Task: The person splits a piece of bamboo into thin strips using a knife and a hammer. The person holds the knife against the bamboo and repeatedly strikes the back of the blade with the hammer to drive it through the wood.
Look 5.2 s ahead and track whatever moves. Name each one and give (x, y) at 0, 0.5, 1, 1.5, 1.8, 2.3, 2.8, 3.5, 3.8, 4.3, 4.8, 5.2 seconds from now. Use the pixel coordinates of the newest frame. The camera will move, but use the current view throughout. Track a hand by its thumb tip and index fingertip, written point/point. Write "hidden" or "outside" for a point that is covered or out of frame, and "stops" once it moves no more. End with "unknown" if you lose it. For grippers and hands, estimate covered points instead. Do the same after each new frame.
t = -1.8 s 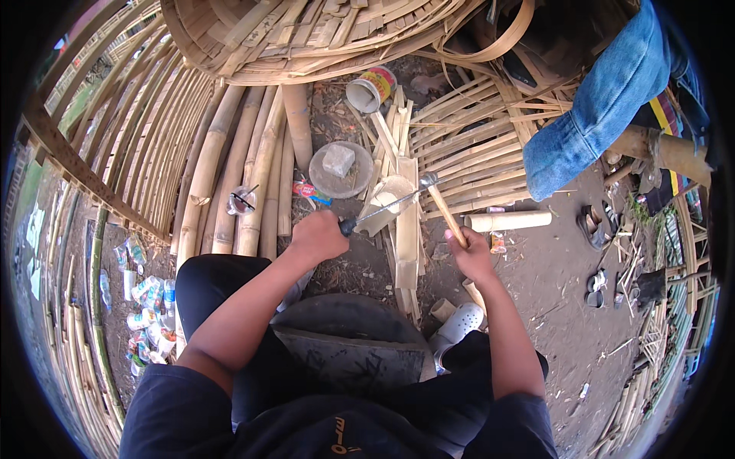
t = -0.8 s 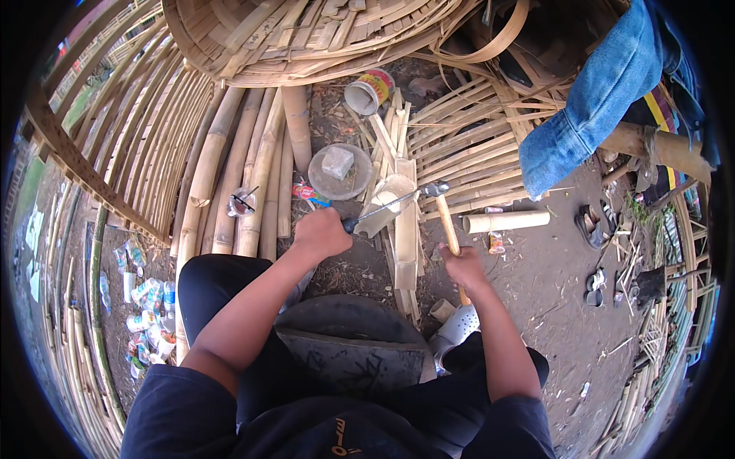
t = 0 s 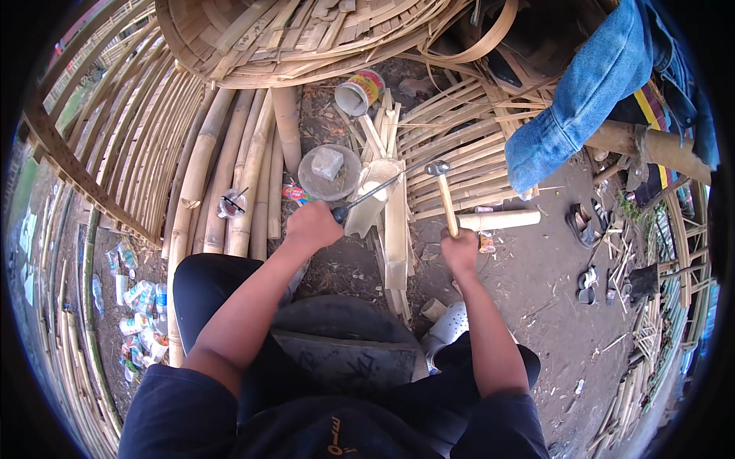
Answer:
long knife with black handle: (367, 196) (364, 194) (333, 165) (359, 191) (356, 178) (364, 191) (361, 202) (364, 199) (349, 183) (365, 213) (369, 210) (356, 214)
hammer with wooden handle: (447, 202) (493, 188) (428, 204) (519, 194) (449, 206) (460, 182) (555, 136) (512, 201) (437, 235) (443, 227) (447, 211) (538, 166)
wide curved bamboo piece: (370, 197) (367, 196) (340, 180) (363, 195) (359, 189) (366, 201) (364, 208) (365, 207) (352, 196) (373, 210) (375, 211) (363, 211)
left hand: (331, 226)/(321, 219) (328, 223)/(318, 219) (310, 205)/(302, 205) (315, 218)/(312, 212) (319, 213)/(316, 207) (322, 218)/(319, 213) (317, 224)/(316, 218) (320, 225)/(318, 219) (310, 220)/(308, 215) (324, 230)/(322, 223) (325, 233)/(321, 227) (317, 236)/(314, 232)
right hand: (445, 231)/(446, 240) (470, 191)/(465, 218) (428, 229)/(432, 241) (474, 208)/(471, 203) (445, 223)/(445, 244) (448, 207)/(449, 219) (504, 177)/(499, 197) (461, 215)/(463, 224) (435, 249)/(441, 264) (437, 243)/(442, 259) (442, 232)/(442, 246) (498, 200)/(483, 219)

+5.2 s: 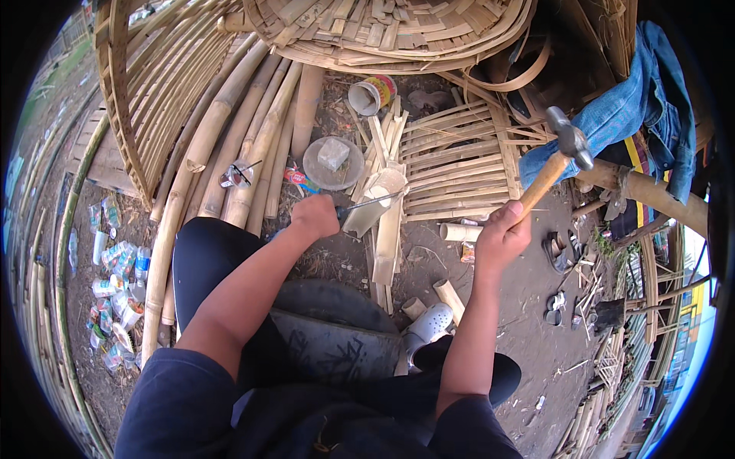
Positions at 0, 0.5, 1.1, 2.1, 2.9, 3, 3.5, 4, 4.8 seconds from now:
long knife with black handle: (367, 203) (364, 193) (361, 187) (374, 202) (368, 205) (364, 208) (367, 208) (364, 211) (363, 220)
hammer with wooden handle: (542, 184) (478, 204) (455, 210) (455, 211) (407, 281) (428, 242) (429, 237) (420, 221) (428, 226)
left hand: (328, 218)/(324, 214) (326, 212)/(319, 208) (319, 208)/(315, 202) (332, 216)/(328, 212) (329, 224)/(325, 219) (325, 227)/(321, 222) (331, 229)/(326, 224) (327, 230)/(318, 225) (323, 235)/(318, 231)
right hand: (508, 205)/(490, 221) (465, 228)/(460, 244) (450, 235)/(449, 249) (451, 231)/(449, 242) (410, 282)/(419, 291) (427, 257)/(431, 271) (425, 244)/(425, 259) (421, 241)/(421, 252) (423, 239)/(423, 251)

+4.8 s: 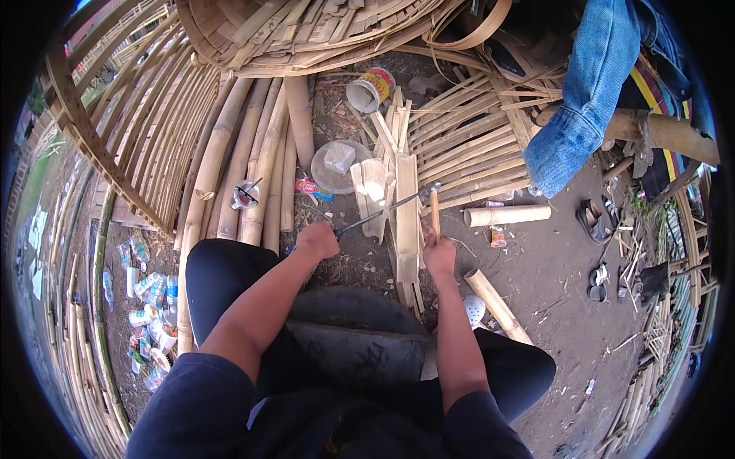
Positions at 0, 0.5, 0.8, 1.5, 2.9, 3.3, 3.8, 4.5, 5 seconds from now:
long knife with black handle: (366, 220) (367, 230) (361, 227) (364, 225) (370, 228) (367, 228) (365, 231) (368, 235) (360, 240)
hammer with wooden handle: (435, 215) (411, 236) (435, 188) (474, 201) (412, 246) (443, 211) (456, 186) (411, 226) (442, 198)
left hand: (328, 242)/(324, 238) (333, 244)/(329, 240) (329, 249)/(324, 245) (332, 248)/(327, 245) (342, 250)/(336, 245) (340, 249)/(334, 247) (337, 253)/(332, 249) (342, 255)/(337, 253) (340, 260)/(335, 258)
right hand: (432, 229)/(435, 242) (412, 246)/(418, 256) (432, 210)/(434, 225) (447, 214)/(447, 219) (409, 253)/(414, 266) (423, 223)/(426, 232) (429, 204)/(431, 213) (413, 239)/(415, 252) (424, 215)/(424, 226)

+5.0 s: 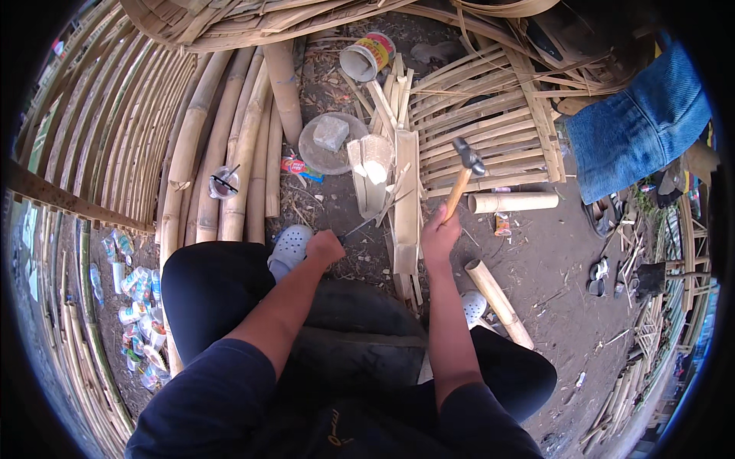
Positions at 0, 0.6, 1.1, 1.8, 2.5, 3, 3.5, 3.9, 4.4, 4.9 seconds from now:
long knife with black handle: (361, 226) (365, 220) (343, 220) (340, 225) (335, 222) (333, 224) (337, 223) (331, 223) (337, 227) (348, 230)
hammer with wooden handle: (457, 189) (459, 176) (409, 195) (383, 218) (383, 218) (379, 215) (382, 213) (416, 180) (419, 171) (394, 225)
wide curved bamboo piece: (371, 173) (369, 159) (357, 167) (361, 172) (332, 165) (331, 167) (341, 165) (320, 160) (344, 164) (395, 180)
thin bamboo strip: (393, 194) (389, 183) (374, 187) (380, 193) (359, 181) (361, 182) (369, 181) (351, 171) (371, 178) (407, 203)
left hand: (338, 248)/(333, 244) (341, 244)/(333, 239) (322, 247)/(312, 241) (318, 249)/(308, 241) (318, 248)/(306, 243) (317, 250)/(306, 244) (322, 248)/(312, 244) (325, 249)/(313, 246) (327, 252)/(316, 248) (331, 252)/(321, 245)
right hand: (436, 209)/(435, 219) (449, 197)/(447, 211) (409, 211)/(412, 224) (383, 231)/(389, 242) (385, 233)/(391, 244) (381, 232)/(388, 242) (385, 226)/(391, 238) (403, 202)/(405, 214) (419, 193)/(421, 208) (393, 225)/(400, 238)

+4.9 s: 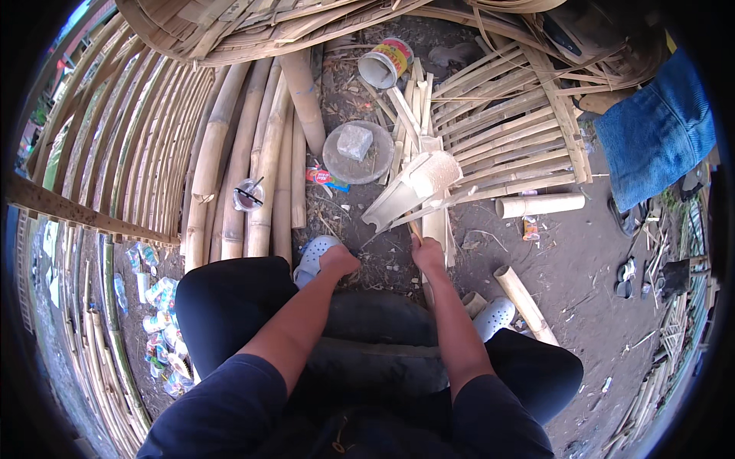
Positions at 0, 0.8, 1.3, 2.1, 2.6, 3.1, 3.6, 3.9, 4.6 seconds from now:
long knife with black handle: (370, 240) (360, 238) (367, 243) (365, 243) (367, 241) (369, 230) (357, 156) (369, 146) (413, 159)
hammer with wooden handle: (416, 232) (416, 200) (406, 228) (415, 218) (447, 210) (467, 188) (542, 139) (543, 177) (475, 212)
wide curved bamboo piece: (412, 187) (359, 169) (395, 175) (361, 158) stops
thin bamboo strip: (427, 209) (389, 188) (421, 204) (443, 233) (447, 225) (464, 206) (554, 159) (546, 207) (464, 195)
left hand: (354, 263)/(343, 256) (347, 264)/(336, 260) (350, 263)/(338, 261) (349, 273)/(343, 279) (349, 271)/(343, 279) (352, 266)/(349, 273) (356, 188)/(348, 193) (364, 194)/(348, 195) (445, 182)/(426, 202)
right hand: (414, 233)/(422, 245) (418, 213)/(425, 227) (406, 231)/(415, 243) (410, 239)/(418, 247) (425, 224)/(434, 221) (444, 209)/(453, 203) (517, 168)/(526, 159) (521, 214)/(527, 204) (484, 239)/(492, 223)

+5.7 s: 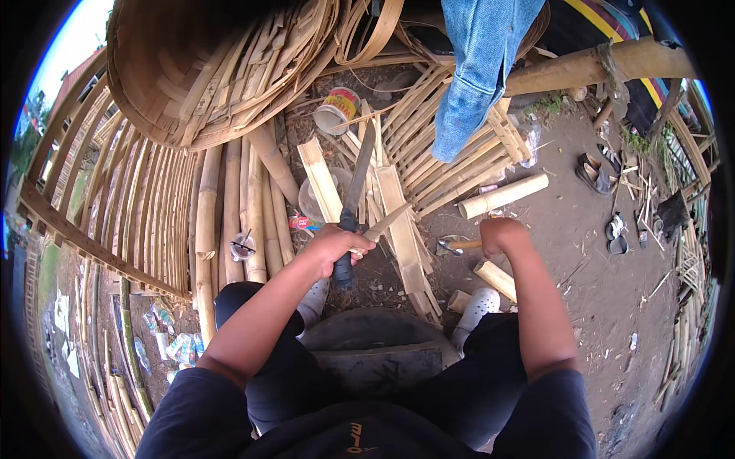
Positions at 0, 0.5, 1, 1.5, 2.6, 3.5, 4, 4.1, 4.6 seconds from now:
long knife with black handle: (353, 201) (366, 160) (364, 203) (417, 241) (426, 272) (424, 261) (422, 240) (424, 229) (415, 199)
hammer with wooden handle: (469, 244) (466, 249) (447, 236) (440, 219) (443, 250) (438, 244) (437, 218) (439, 207) (434, 185)
wide curved bamboo piece: (323, 187) (323, 187) (323, 187) (323, 187) (323, 187) (337, 201) (350, 205) (355, 204) (369, 210)
thin bamboo strip: (380, 227) (376, 176) hidden hidden hidden hidden hidden hidden hidden
left hand: (374, 246)/(364, 242) (363, 181)/(351, 181) (367, 229)/(361, 230) (433, 261)/(431, 257) (346, 231)/(340, 233) (332, 218)/(331, 214) (351, 231)/(348, 228) (353, 232)/(350, 228) (359, 240)/(356, 236)
right hand: (491, 257)/(494, 244) (475, 263)/(483, 250) (474, 251)/(472, 246) (421, 229)/(427, 232) (418, 268)/(422, 266) (415, 261)/(419, 261) (416, 239)/(424, 233) (419, 231)/(429, 223) (412, 213)/(423, 202)

